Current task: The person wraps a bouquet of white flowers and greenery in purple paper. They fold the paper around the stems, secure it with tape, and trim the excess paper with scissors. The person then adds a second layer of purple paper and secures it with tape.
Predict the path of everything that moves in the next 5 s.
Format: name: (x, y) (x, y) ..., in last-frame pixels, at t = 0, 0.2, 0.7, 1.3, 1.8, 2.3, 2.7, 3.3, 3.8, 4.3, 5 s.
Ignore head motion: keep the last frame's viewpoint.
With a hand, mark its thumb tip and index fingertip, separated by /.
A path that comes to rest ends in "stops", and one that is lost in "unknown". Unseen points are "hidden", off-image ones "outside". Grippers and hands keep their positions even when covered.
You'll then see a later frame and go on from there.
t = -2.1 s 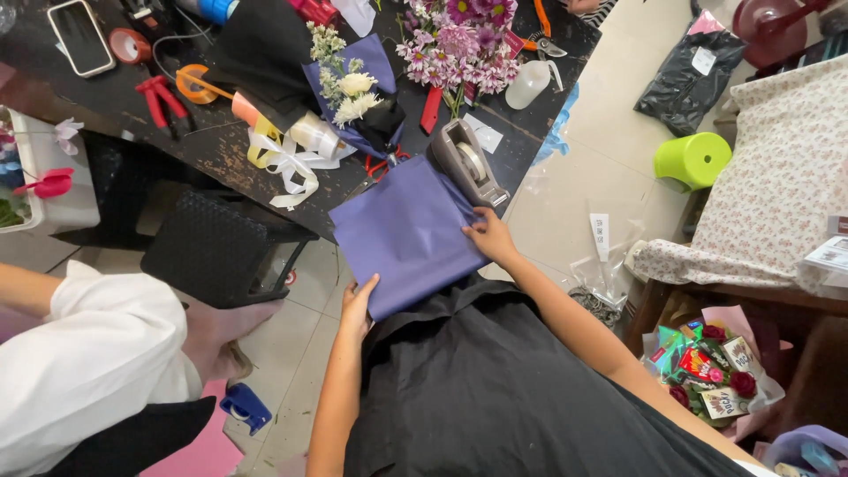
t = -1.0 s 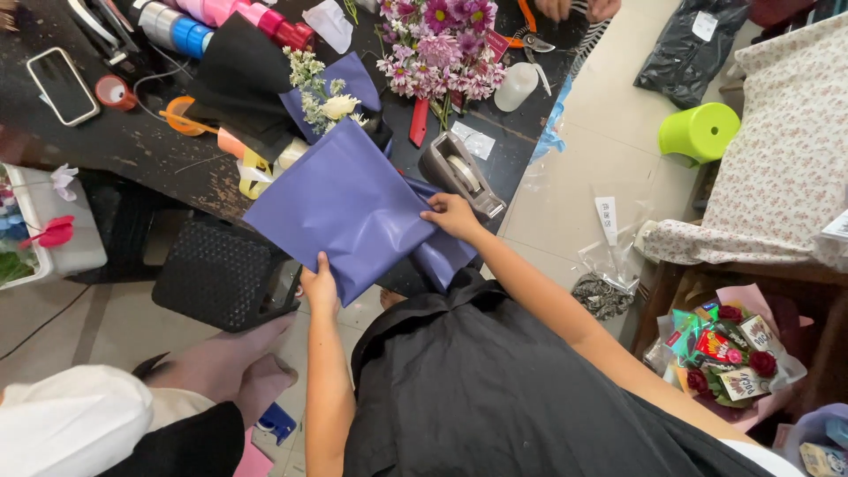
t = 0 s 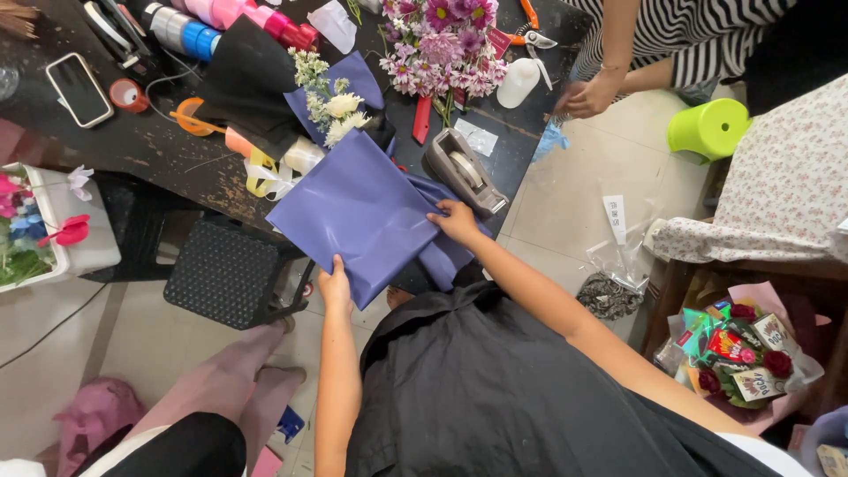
purple wrapping paper sheet: (352, 216) (352, 218) (350, 224) (421, 214) (449, 293) (438, 199) (429, 205) (423, 252) (393, 257) (378, 274) (354, 276)
left hand: (339, 254)/(335, 258) (340, 255)/(336, 259) (338, 263)/(337, 266) (350, 244)/(270, 185) (422, 239)/(416, 167) (353, 197)/(347, 191) (336, 205)/(345, 232) (362, 252)/(365, 257) (348, 275)/(355, 288) (334, 300)/(342, 311) (339, 259)/(332, 244)
right hand: (429, 215)/(436, 205) (427, 217)/(434, 208) (431, 221)/(436, 218) (485, 205)/(471, 214) (593, 261)/(553, 286) (514, 197)/(528, 172) (497, 210)/(515, 199) (393, 266)/(391, 228) (383, 254)/(389, 216) (379, 226)/(382, 186) (375, 263)/(363, 231)

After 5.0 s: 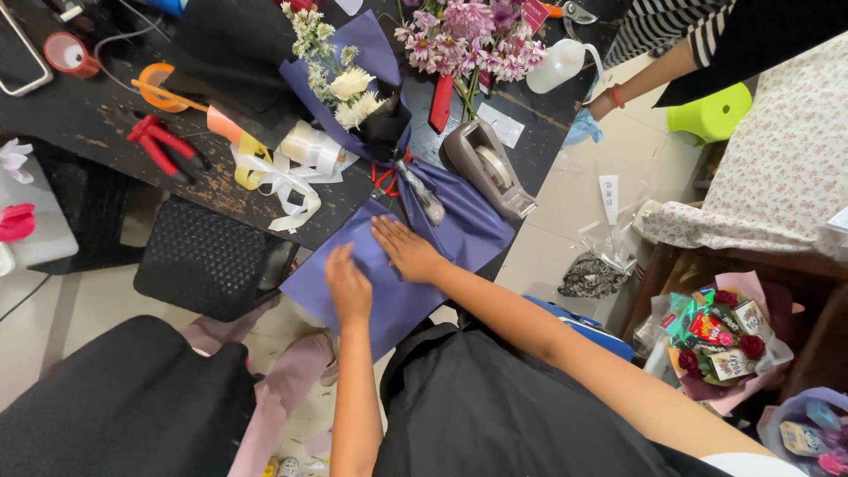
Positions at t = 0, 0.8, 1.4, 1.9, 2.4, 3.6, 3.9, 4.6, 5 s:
purple wrapping paper sheet: (364, 281) (352, 275) (326, 264) (307, 258) (310, 257) (319, 310) (334, 313) (353, 337) (360, 379)
red-handled scissors: (384, 182) (384, 182) (365, 191) (344, 200) (403, 215) (471, 321) (476, 316) (477, 316) (469, 317)
left hand: (348, 263)/(340, 248) (415, 241)/(372, 201) (417, 262)/(378, 237) (373, 259)/(374, 242) (419, 302)/(392, 250) (389, 290)/(391, 261) (392, 289)/(393, 259) (394, 295)/(392, 265) (397, 295)/(398, 266)
right hand: (384, 263)/(372, 229) (449, 285)/(461, 284) (368, 171)/(367, 170) (355, 211)/(356, 195) (392, 233)/(414, 213) (489, 287)/(475, 341) (489, 275)/(481, 336) (486, 271)/(479, 332) (479, 277)/(472, 328)

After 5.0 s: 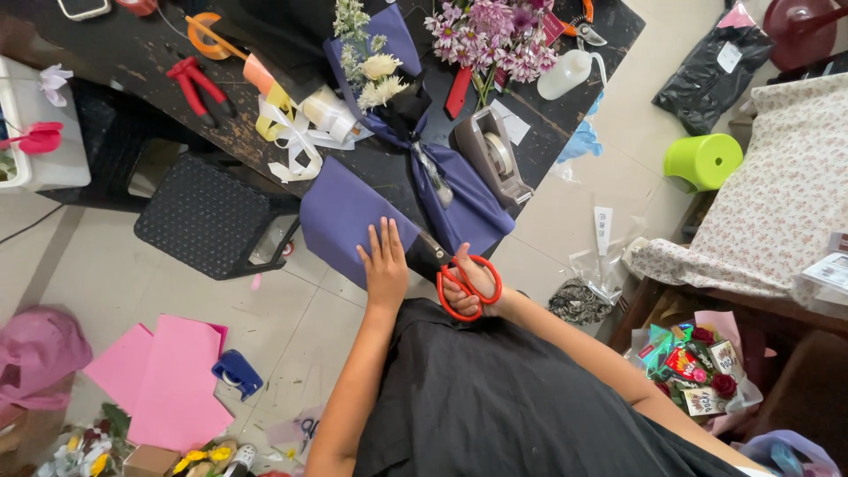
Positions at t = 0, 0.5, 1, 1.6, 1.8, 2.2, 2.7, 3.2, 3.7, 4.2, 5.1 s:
purple wrapping paper sheet: (355, 223) (361, 270) (398, 274) (336, 318) (347, 168) outside outside outside outside outside (205, 55)
purple wrapping paper sheet: hidden hidden hidden hidden hidden hidden outside outside (320, 54) (464, 77) (586, 326)
white flower bouquet in purple and black wrap: (395, 103) (395, 103) (395, 103) (395, 103) (395, 103) (395, 103) (395, 103) (394, 93) (379, 129) (497, 114) (452, 154)
red-handled scissors: (453, 269) (449, 258) (458, 229) (453, 166) (431, 122) (432, 99) (434, 105) stops
left hand: (388, 249)/(394, 220) (399, 251)/(404, 224) (427, 296)/(437, 269) (198, 301)/(167, 299) (178, 205)/(193, 192) (181, 79)/(190, 82) (254, 90)/(254, 95) (243, 100)/(233, 100) (264, 152)/(245, 149) (365, 155)/(350, 158) (253, 143)/(258, 147)
right hand: (468, 239)/(455, 288) (469, 223)/(447, 273) (475, 198)/(455, 243) (439, 147)/(457, 174) (428, 127)/(438, 131) (424, 128)/(438, 111) (438, 186)/(458, 152) (412, 181)/(436, 158) (432, 214)/(434, 185) (497, 218)/(513, 187) (470, 242)/(481, 217)

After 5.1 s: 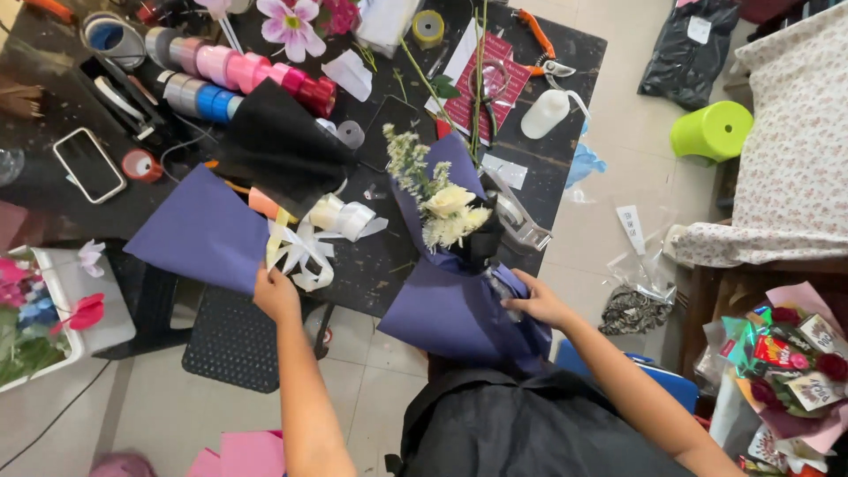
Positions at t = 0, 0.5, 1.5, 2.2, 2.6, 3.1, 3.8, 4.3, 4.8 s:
purple wrapping paper sheet: (205, 235) (276, 283) (442, 265) (643, 452) outside outside outside outside outside
white flower bouquet in purple and black wrap: (457, 223) (437, 201) (582, 157) (403, 269) (325, 269) (230, 322) (252, 315) (301, 312) (164, 422)
left hand: (268, 266)/(274, 268) (326, 278)/(307, 278) (466, 310)/(469, 273) (505, 297)/(475, 265) (441, 289)/(409, 264) (385, 296)/(360, 286) (425, 327)/(426, 315) (403, 315)/(381, 294) (373, 337)/(327, 321)
right hand: (501, 305)/(504, 274) (485, 277)/(493, 247) (594, 263)/(612, 236) (520, 303)/(510, 261) (484, 302)/(483, 297) (476, 376)/(462, 364) (428, 330)/(431, 320) (427, 334)/(410, 304) (450, 366)/(443, 349)

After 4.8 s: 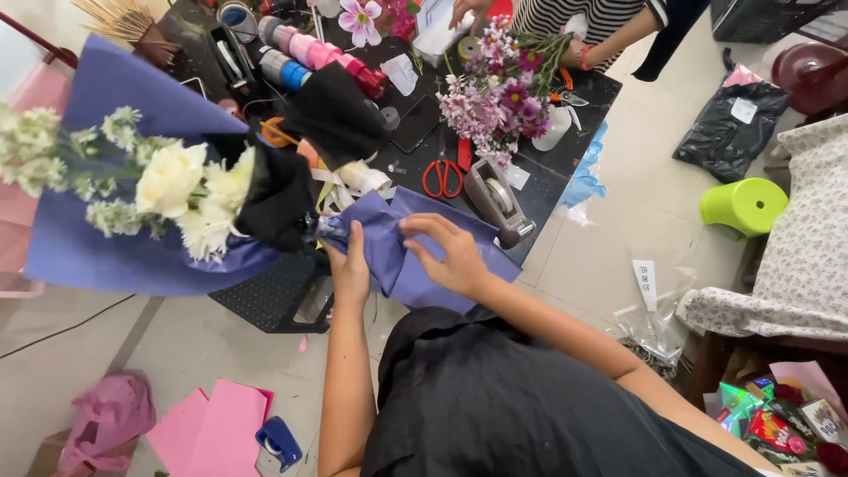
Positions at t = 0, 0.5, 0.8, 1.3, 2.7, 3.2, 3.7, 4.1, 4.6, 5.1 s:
purple wrapping paper sheet: (375, 241) (384, 257) (391, 249) (381, 245) (443, 278) (495, 262) (557, 294) (560, 291) (545, 272) (597, 296)
white flower bouquet in purple and black wrap: (212, 196) (217, 190) (216, 192) (210, 203) (507, 180) (607, 193) (678, 264) (646, 270) (616, 239) (742, 270)
left hand: (359, 224)/(331, 213) (326, 230)/(354, 205) (367, 223)/(346, 211) (357, 223)/(327, 220) (465, 281)/(458, 255) (500, 265)/(494, 239) (567, 308)/(554, 278) (557, 304)/(549, 297) (547, 277)/(536, 273) (591, 317)/(571, 299)
right hand: (406, 242)/(403, 224) (404, 332)/(382, 253) (421, 269)/(397, 251) (397, 248)/(388, 254) (469, 270)/(472, 267) (510, 253)/(520, 245) (579, 273)/(580, 283) (578, 286)/(574, 330) (529, 221)/(530, 224) (571, 217)/(538, 232)

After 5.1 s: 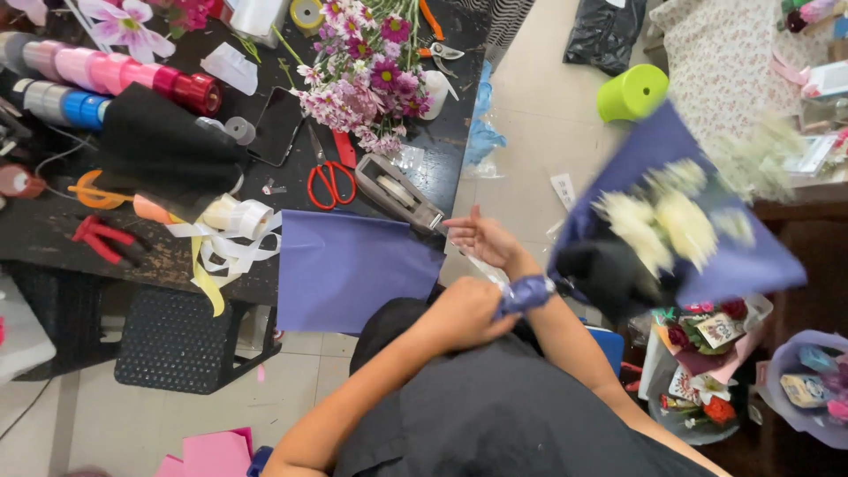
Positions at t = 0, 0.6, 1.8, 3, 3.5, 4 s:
purple wrapping paper sheet: (517, 297) (483, 320) (309, 317) (279, 269) (397, 268) (462, 268)
white flower bouquet in purple and black wrap: (643, 238) (590, 273) (572, 333) (325, 100) (479, 174) (408, 152)
strip of clear tape: (482, 266) (461, 258) (358, 206) hidden hidden hidden
left hand: (516, 322)/(493, 305) (491, 338)/(464, 328) (312, 315)/(294, 292) (289, 268)/(260, 251) (396, 300)/(374, 275) (358, 314)/(335, 319)
right hand: (473, 202)/(446, 223) (444, 225)/(445, 220) (400, 150)/(425, 145) (276, 277)/(296, 267) (364, 287)/(386, 284) (432, 254)/(443, 231)

